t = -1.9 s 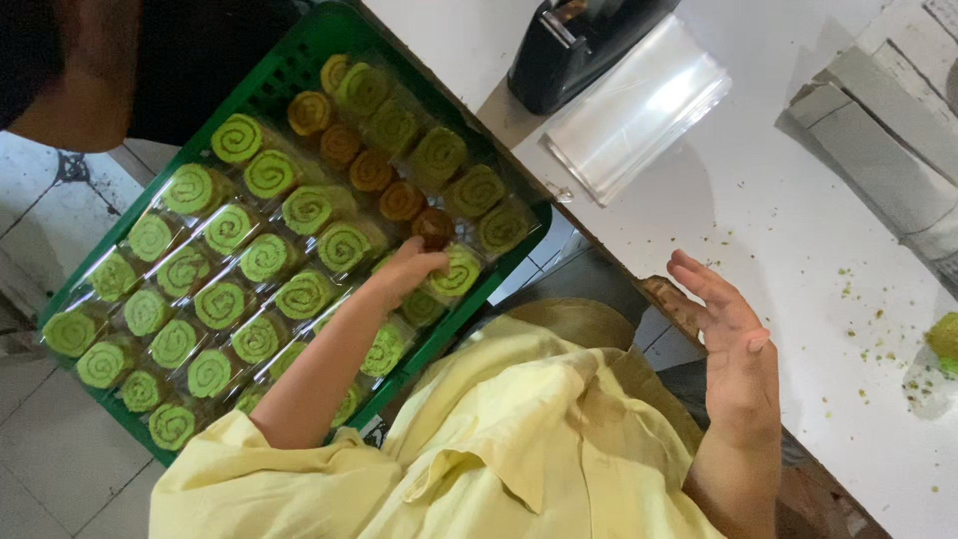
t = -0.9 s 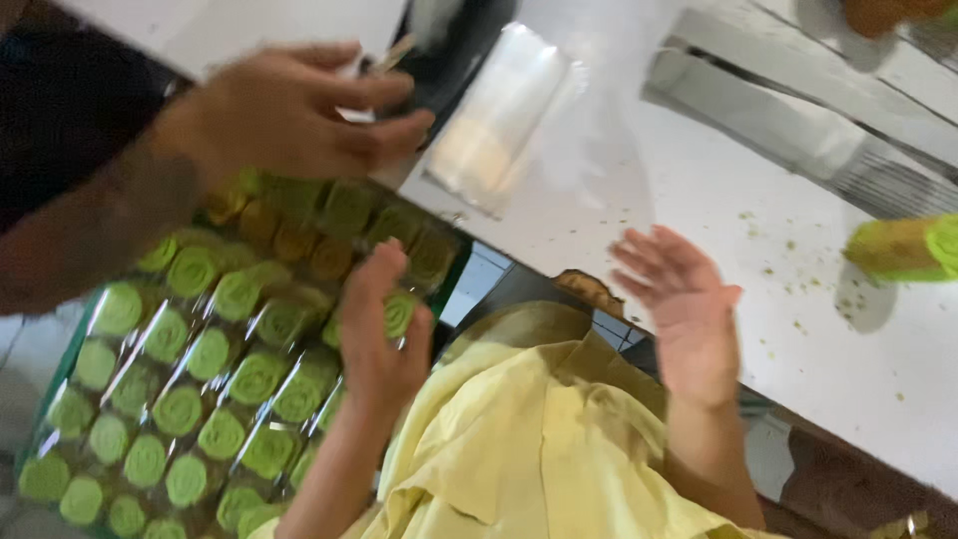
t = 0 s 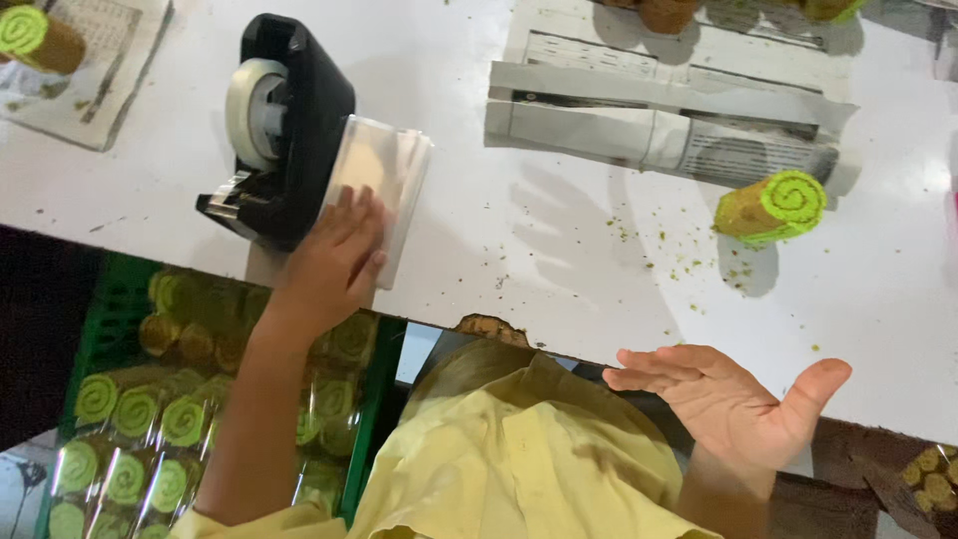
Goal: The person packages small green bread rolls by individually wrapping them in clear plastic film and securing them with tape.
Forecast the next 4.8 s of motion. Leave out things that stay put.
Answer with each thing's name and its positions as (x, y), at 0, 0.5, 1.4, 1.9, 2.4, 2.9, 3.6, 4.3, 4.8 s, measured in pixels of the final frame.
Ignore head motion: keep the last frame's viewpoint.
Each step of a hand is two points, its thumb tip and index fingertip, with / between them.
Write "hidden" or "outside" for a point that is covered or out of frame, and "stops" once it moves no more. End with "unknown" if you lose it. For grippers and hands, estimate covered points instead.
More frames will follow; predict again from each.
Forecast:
green spiral roll slice: (790, 201) (790, 201) (790, 201) (790, 201) (788, 198) (798, 226) (611, 320) (593, 303) (592, 304)
clear plastic wrapping sheet: (382, 195) (479, 285) (613, 306) (602, 318) (595, 323) (598, 320) (601, 322) (588, 311) (589, 312)
left hand: (380, 254)/(380, 203) (465, 275)/(508, 252) (549, 263)/(637, 257) (584, 263)/(643, 259) (577, 265)/(632, 266) (568, 269)/(635, 264) (573, 283)/(628, 271) (544, 271)/(605, 258) (543, 272)/(605, 259)
right hand: (847, 375)/(658, 358) (665, 344)/(644, 279) (667, 289)/(679, 296) (805, 264)/(787, 174) (810, 227)/(773, 178) (787, 258)/(825, 198) (607, 353)/(646, 282) (575, 357)/(597, 347) (533, 389)/(569, 362)

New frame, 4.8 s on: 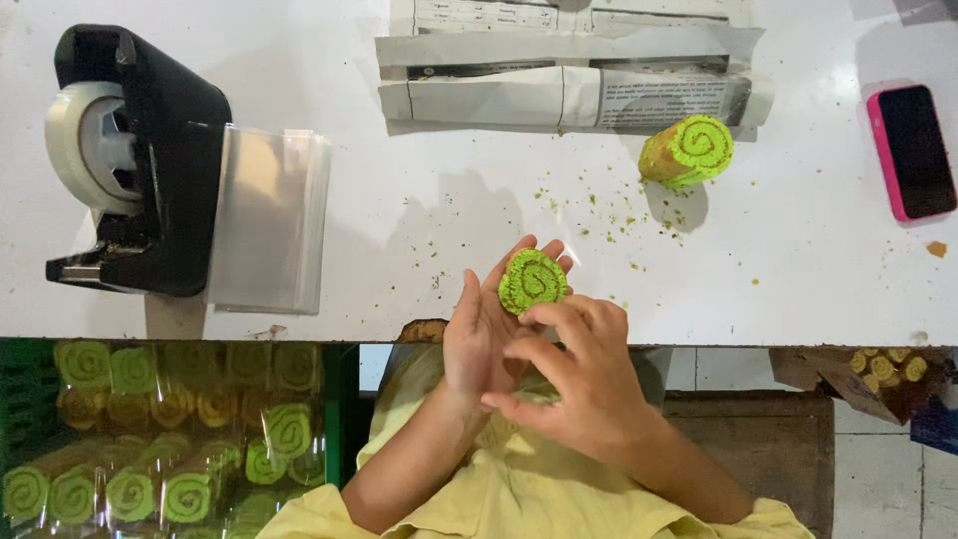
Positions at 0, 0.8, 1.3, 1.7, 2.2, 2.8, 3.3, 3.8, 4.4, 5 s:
green spiral roll slice: (533, 283) (534, 289) (532, 297) (536, 297) (538, 296) (543, 304) (549, 289) (510, 278) (440, 281) (471, 272)
clear plastic wrapping sheet: (525, 299) (540, 293) (557, 289) (539, 299) (538, 297) (543, 304) (549, 289) (509, 283) (441, 280) (472, 271)
small piece of clear tape: hidden hidden hidden hidden hidden hidden hidden hidden (110, 246) (94, 257)
left hand: (470, 268)/(533, 239) (537, 295)/(523, 254) (540, 303)/(509, 251) (551, 317)/(515, 250) (551, 315)/(526, 249) (543, 310)/(516, 241) (521, 298)/(495, 243) (467, 297)/(436, 245) (93, 255)/(113, 242) (77, 270)/(95, 290)
right hand: (481, 393)/(512, 357) (581, 291)/(610, 284) (601, 289)/(602, 310) (556, 315)/(566, 338) (542, 348)/(550, 329) (552, 315)/(549, 302) (555, 299)/(556, 289) (506, 286)/(519, 277) (450, 285)/(445, 266) (482, 278)/(477, 251)

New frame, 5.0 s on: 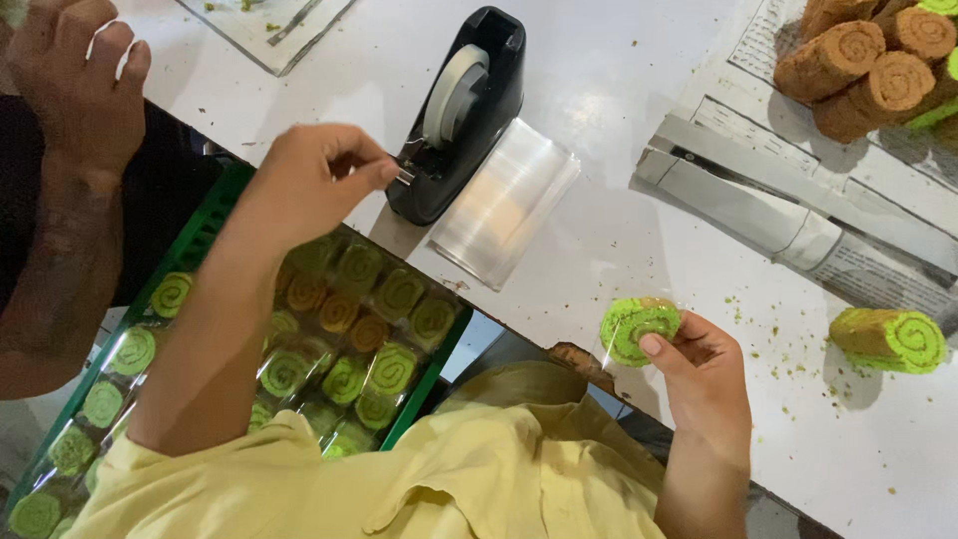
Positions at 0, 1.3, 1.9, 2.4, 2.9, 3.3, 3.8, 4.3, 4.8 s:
green spiral roll slice: (639, 329) (728, 386) (717, 411) (677, 267) (677, 245) stops
green spiral roll slice: (913, 341) (913, 341) (913, 341) (913, 341) (913, 341) (913, 341) (923, 335) (877, 366) (733, 349)
clear plastic wrapping sheet: (639, 329) (729, 386) (717, 414) (676, 267) (678, 251) stops
clear plastic wrapping sheet: hidden hidden hidden (523, 206) (515, 198) (613, 219) (674, 340) (693, 350) (687, 356)
small piece of clear tape: (404, 162) (733, 277) (723, 339) hidden hidden hidden hidden hidden hidden
left hand: (390, 165)/(386, 184) (708, 382)/(739, 282) (708, 430)/(702, 326) (499, 224)/(537, 200) (501, 223)/(519, 200) (589, 237)/(610, 216) (687, 307)/(720, 314) (705, 315)/(739, 317) (676, 314)/(716, 317)
right hand: (647, 340)/(649, 315) (714, 400)/(724, 388) (714, 426)/(719, 409) (679, 276)/(690, 263) (831, 295)/(843, 280) (893, 392)/(907, 302) (929, 366)/(890, 311) (839, 396)/(889, 333) (709, 388)/(779, 335)

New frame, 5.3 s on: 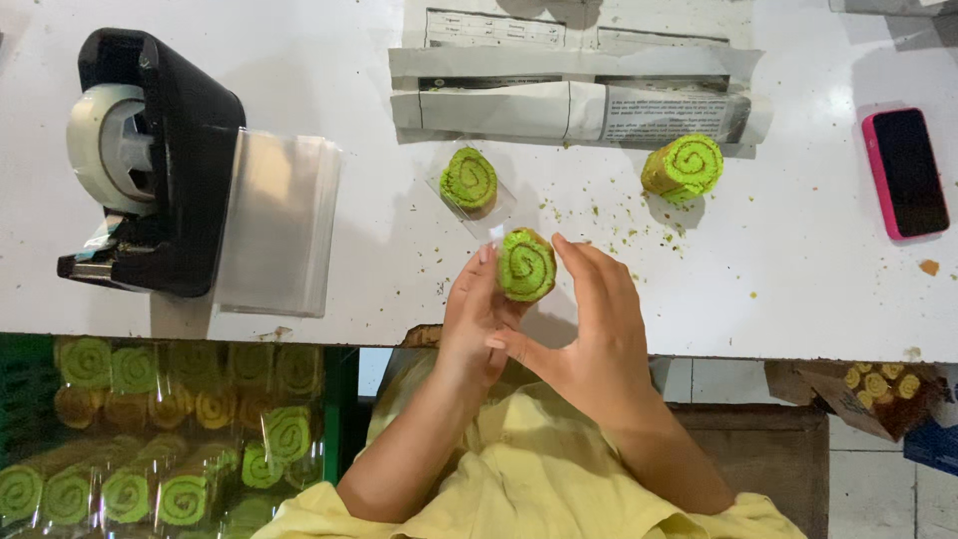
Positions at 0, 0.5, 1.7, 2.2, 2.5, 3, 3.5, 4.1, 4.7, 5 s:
green spiral roll slice: (525, 265) (525, 271) (537, 283) (531, 286) (524, 286) (488, 287) (513, 277) (542, 267) (537, 285) (544, 304)
clear plastic wrapping sheet: (519, 277) (522, 279) (536, 287) (543, 302) (524, 289) (493, 290) (514, 276) (544, 265) (539, 285) (545, 304)
small piece of clear tape: hidden hidden hidden hidden hidden hidden (110, 239) (119, 259) (402, 266) (485, 206)
left hand: (486, 247)/(517, 243) (507, 260)/(516, 246) (542, 286)/(529, 255) (535, 287)/(527, 254) (526, 282)/(519, 253) (267, 271)/(243, 235) (95, 238)/(99, 252) (121, 278)/(126, 300) (441, 386)/(401, 260) (531, 336)/(484, 211)
right hand: (493, 339)/(558, 241) (534, 280)/(553, 248) (551, 299)/(566, 321) (546, 324)/(543, 312) (593, 272)/(609, 217) (501, 287)/(504, 280) (528, 278)/(528, 256) (557, 268)/(559, 248) (547, 288)/(550, 276) (557, 310)/(563, 299)

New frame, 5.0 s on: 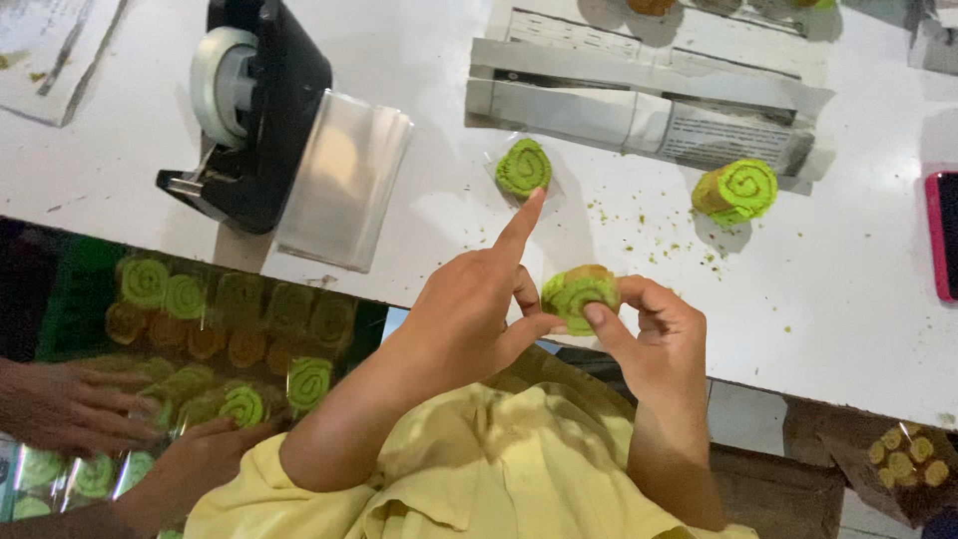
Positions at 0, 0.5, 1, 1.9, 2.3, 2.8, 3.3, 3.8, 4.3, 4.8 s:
green spiral roll slice: (579, 298) (582, 297) (565, 280) (544, 163) stops
green spiral roll slice: (745, 187) (745, 187) (745, 187) (745, 187) (748, 199) (760, 179) (771, 177) (752, 202) (621, 251) (605, 246)
clear plastic wrapping sheet: (579, 299) (579, 297) (565, 280) (543, 165) stops
clear plastic wrapping sheet: hidden hidden hidden (356, 175) (496, 275) (546, 268) (555, 280) (596, 256) (595, 268) (586, 267)
small piece of clear tape: (540, 192) (553, 238) (541, 240) hidden hidden hidden hidden hidden hidden hidden
left hand: (562, 325)/(539, 196) (571, 321)/(552, 241) (548, 309)/(537, 239) (351, 196)/(359, 166) (495, 253)/(529, 235) (545, 255)/(576, 226) (564, 256)/(592, 232) (599, 226)/(630, 202) (585, 252)/(615, 213) (561, 236)/(599, 223)
right hand: (590, 307)/(597, 298) (588, 314)/(596, 304) (577, 273)/(577, 278) (735, 175)/(737, 154) (735, 231)/(720, 175) (770, 201)/(749, 163) (787, 189)/(761, 153) (745, 242)/(761, 176) (601, 300)/(648, 218) (554, 321)/(628, 235)

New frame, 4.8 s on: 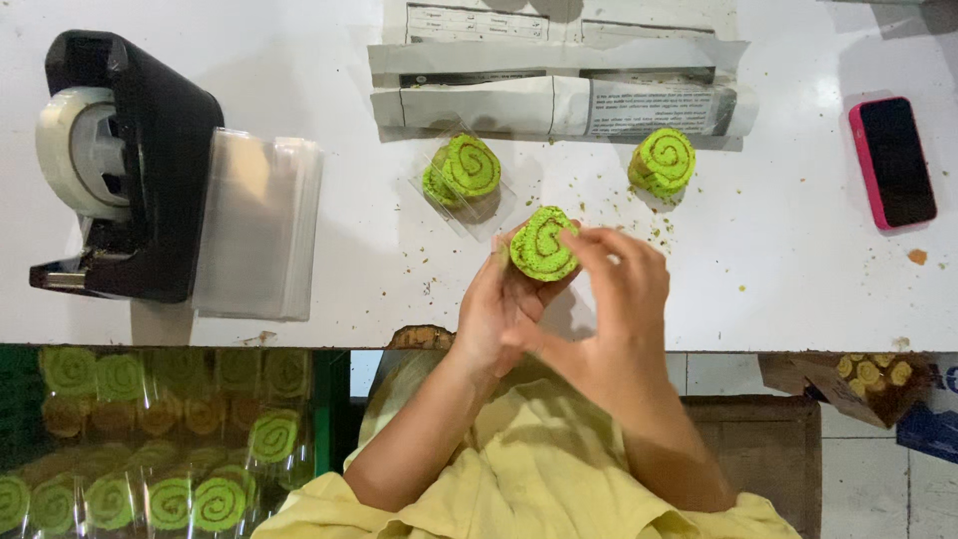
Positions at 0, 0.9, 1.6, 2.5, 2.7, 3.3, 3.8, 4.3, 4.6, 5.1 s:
green spiral roll slice: (545, 244) (541, 256) (529, 272) (553, 296) (555, 298) (555, 294) (555, 281) (554, 282) (539, 277) (454, 284)
clear plastic wrapping sheet: (533, 265) (538, 265) (549, 270) (554, 299) (558, 307) (556, 297) (555, 282) (554, 279) (539, 277) (460, 285)
left hand: (501, 239)/(538, 218) (511, 247)/(542, 221) (533, 272)/(531, 237) (562, 317)/(570, 266) (560, 312)/(567, 268) (556, 307)/(560, 259) (533, 286)/(534, 261) (537, 291)/(531, 267) (529, 291)/(520, 267) (69, 279)/(54, 269)
right hand: (504, 338)/(563, 234) (533, 286)/(575, 220) (606, 254)/(603, 263) (553, 337)/(575, 319) (569, 325)/(579, 324) (572, 301)/(612, 243) (565, 285)/(573, 262) (557, 284)/(569, 262) (541, 294)/(554, 265) (460, 294)/(465, 271)

